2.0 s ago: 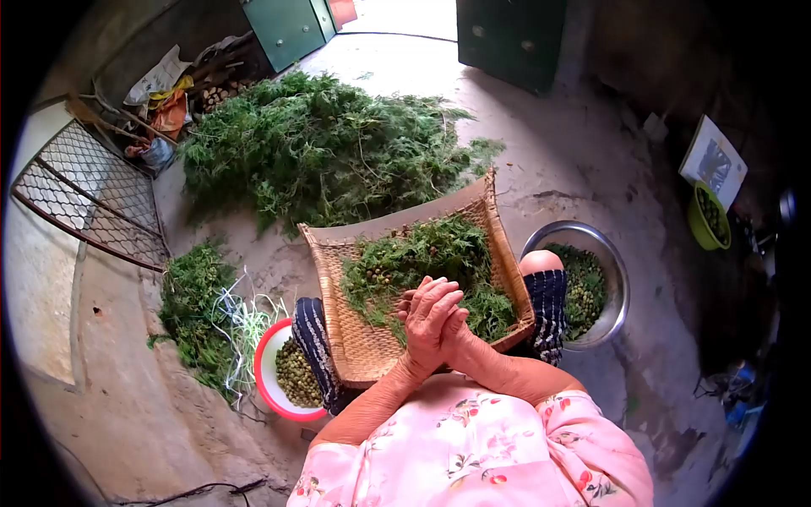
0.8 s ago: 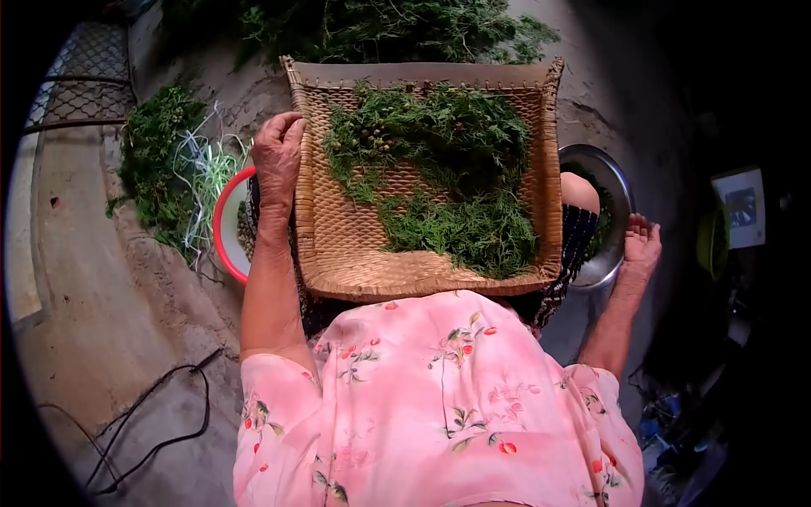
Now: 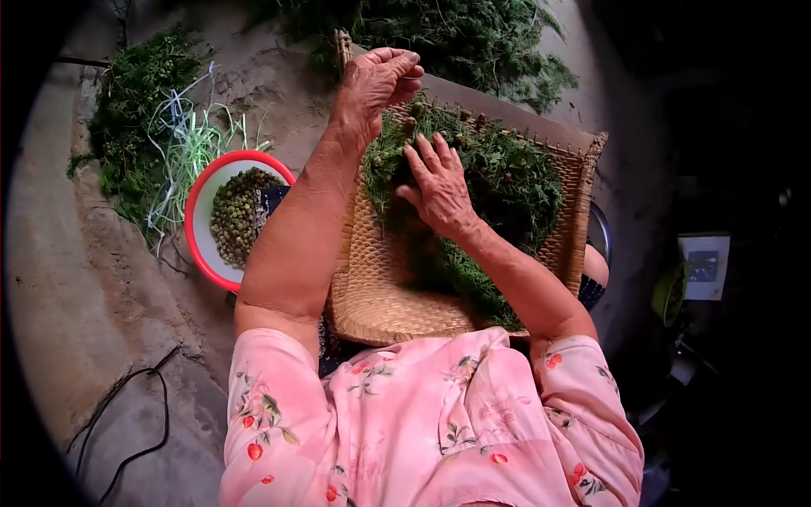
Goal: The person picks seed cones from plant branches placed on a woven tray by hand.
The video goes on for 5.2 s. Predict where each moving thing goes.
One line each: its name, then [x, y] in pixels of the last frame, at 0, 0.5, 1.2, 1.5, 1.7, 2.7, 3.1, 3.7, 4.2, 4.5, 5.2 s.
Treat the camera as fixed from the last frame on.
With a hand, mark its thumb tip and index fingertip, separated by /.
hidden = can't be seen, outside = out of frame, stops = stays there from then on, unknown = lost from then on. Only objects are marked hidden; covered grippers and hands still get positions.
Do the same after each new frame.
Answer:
handful of green seed cones: hidden hidden hidden hidden hidden [418, 101] [418, 100] [400, 86] [392, 79] [399, 88] [406, 92]
left hand: [413, 53]/[415, 58] [404, 46]/[410, 48] [402, 46]/[408, 49] [423, 54]/[426, 59] [429, 57]/[431, 63] [425, 66]/[433, 80] [425, 66]/[433, 80] [399, 47]/[412, 60] [389, 41]/[402, 52] [395, 48]/[410, 61] [401, 50]/[415, 66]
right hand: [403, 191]/[410, 150] [416, 187]/[416, 154] [447, 230]/[447, 223] [440, 172]/[443, 153] [434, 175]/[438, 153] [487, 111]/[487, 100] [479, 107]/[481, 101] [466, 109]/[463, 102] [419, 103]/[429, 98] [432, 68]/[433, 65] [440, 80]/[439, 72]

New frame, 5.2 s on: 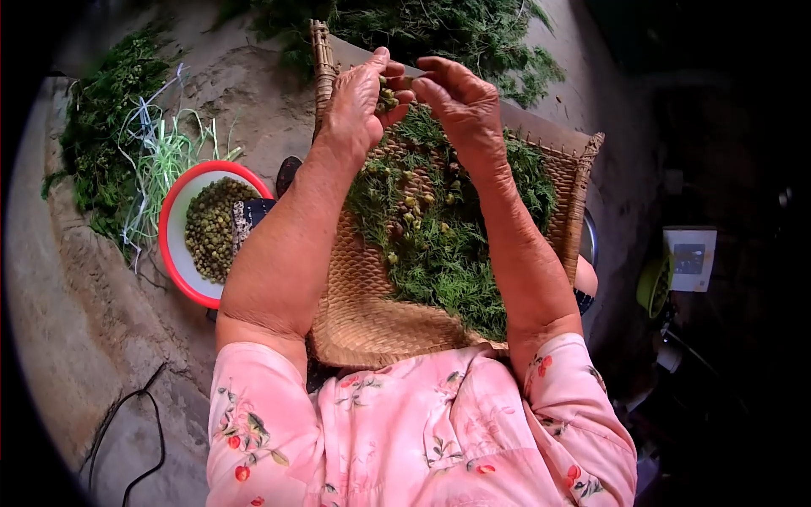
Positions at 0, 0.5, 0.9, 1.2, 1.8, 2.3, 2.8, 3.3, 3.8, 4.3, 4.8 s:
left hand: [380, 48]/[397, 66] [390, 51]/[402, 68] [402, 57]/[413, 76] [391, 52]/[405, 71] [392, 51]/[403, 69] [389, 53]/[402, 72] [385, 46]/[396, 62] [385, 47]/[395, 60] [387, 49]/[397, 61] [400, 44]/[416, 69] [401, 50]/[410, 68]
right hand: [426, 83]/[424, 73] [432, 139]/[434, 123] [447, 104]/[450, 90] [434, 135]/[436, 134] [415, 148]/[416, 136] [421, 103]/[426, 86] [416, 137]/[416, 133] [383, 168]/[380, 155] [390, 170]/[385, 157] [435, 93]/[437, 83] [418, 162]/[421, 155]

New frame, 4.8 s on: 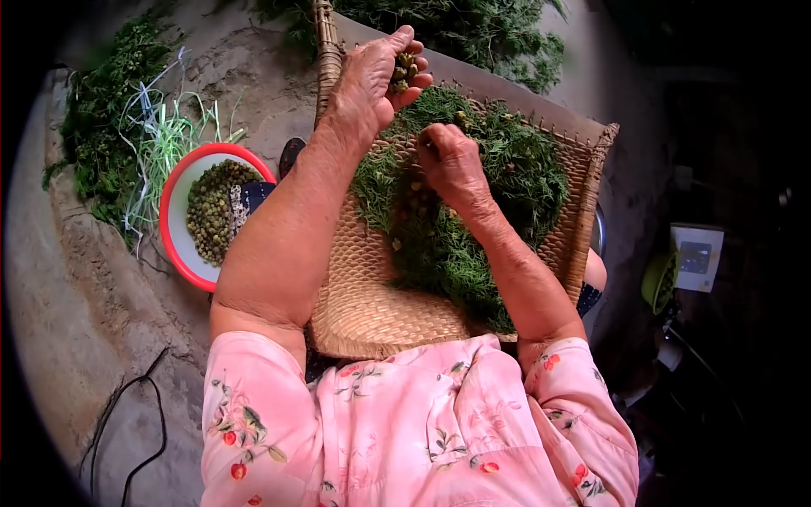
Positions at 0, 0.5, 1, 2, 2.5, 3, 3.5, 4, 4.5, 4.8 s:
handful of green seed cones: [403, 72] [419, 83] [405, 71] [403, 63] [423, 85] [415, 79] [392, 57] [379, 51] stops
left hand: [409, 27]/[419, 47] [427, 36]/[435, 58] [408, 24]/[422, 44] [401, 20]/[408, 38] [425, 37]/[432, 59] [420, 34]/[429, 51] [394, 16]/[406, 33] [376, 10]/[389, 25] stops
right hand: [426, 145]/[429, 138] [441, 77]/[439, 70] [394, 166]/[387, 156] [427, 145]/[437, 135] [463, 87]/[460, 73] [441, 88]/[438, 85] [459, 107]/[461, 96] outside [406, 254]/[404, 249] [411, 161]/[403, 150]

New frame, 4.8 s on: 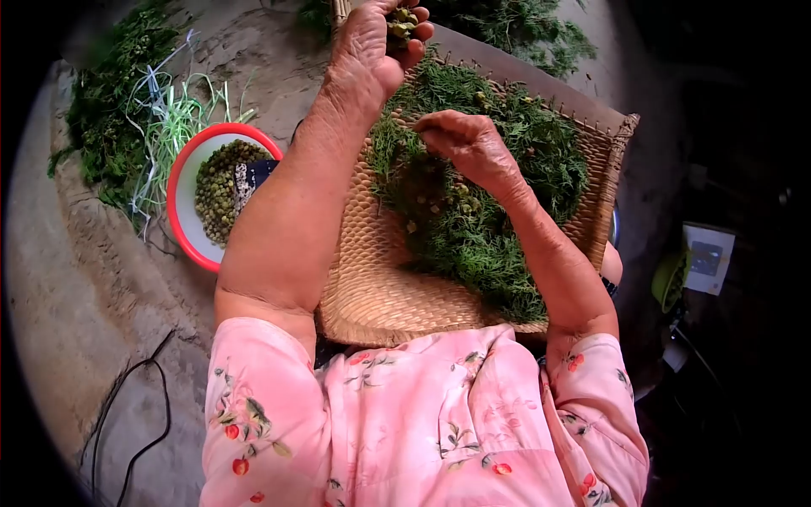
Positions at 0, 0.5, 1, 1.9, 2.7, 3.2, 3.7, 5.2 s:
handful of green seed cones: [400, 28] [404, 30] [405, 29] [420, 46] [448, 74] [421, 31] [427, 38] [393, 253]
left hand: outside/[407, 0] outside/[413, 3] outside/[413, 2] [428, 5]/[436, 19] [455, 21]/[464, 55] outside outside/[441, 7] [379, 210]/[400, 220]
right hand: [428, 140]/[420, 129] [440, 189]/[440, 177] [446, 163]/[440, 150] [447, 143]/[448, 130] [503, 51]/[491, 48] [435, 160]/[434, 136] [405, 182]/[399, 157] [468, 235]/[456, 223]

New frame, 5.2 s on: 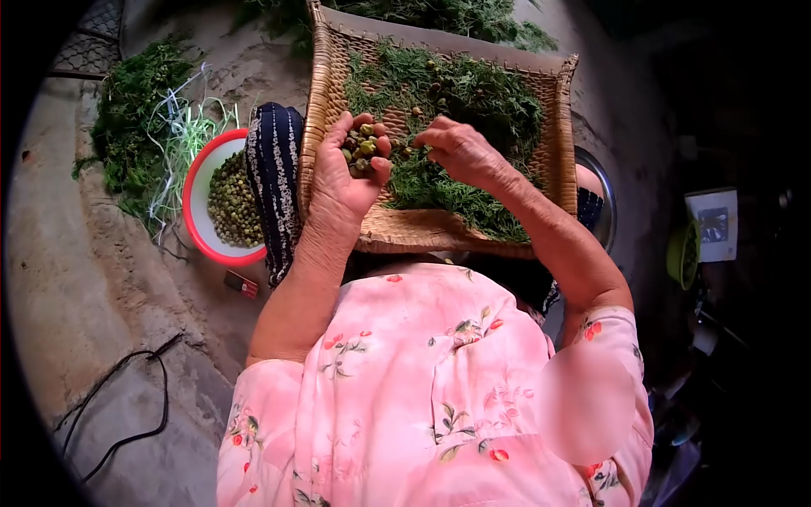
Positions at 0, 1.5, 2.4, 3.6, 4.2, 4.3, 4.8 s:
handful of green seed cones: [361, 150] [372, 176] hidden [367, 167] [362, 163] [363, 163] [369, 159]
left hand: [347, 113]/[363, 118] [360, 140]/[375, 147] unknown
right hand: [432, 152]/[420, 143] [410, 128]/[399, 123] [447, 109]/[448, 93] [397, 104]/[392, 92] [451, 156]/[454, 154] [460, 165]/[457, 166] [407, 123]/[392, 115]

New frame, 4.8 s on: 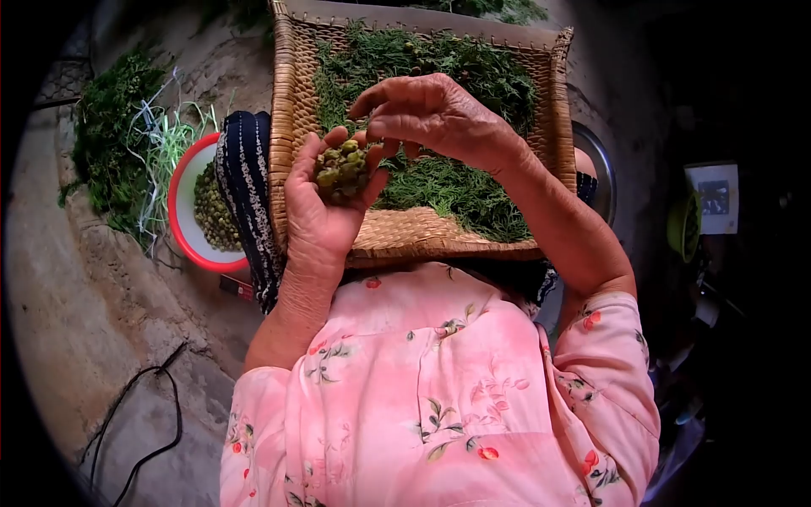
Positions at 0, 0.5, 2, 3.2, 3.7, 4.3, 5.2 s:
handful of green seed cones: [342, 169] [326, 169] [323, 180] hidden hidden [551, 149] hidden
left hand: [311, 137]/[338, 134] [295, 137]/[322, 130] [372, 174]/[336, 135] [432, 138]/[428, 124] [511, 180]/[495, 151] [534, 219]/[530, 189] [473, 190]/[462, 177]
right hand: [379, 127]/[363, 118] [438, 141]/[440, 140] [334, 189]/[312, 165] [390, 162]/[393, 121] [440, 136]/[402, 139] [575, 108]/[552, 109] [617, 221]/[604, 219]

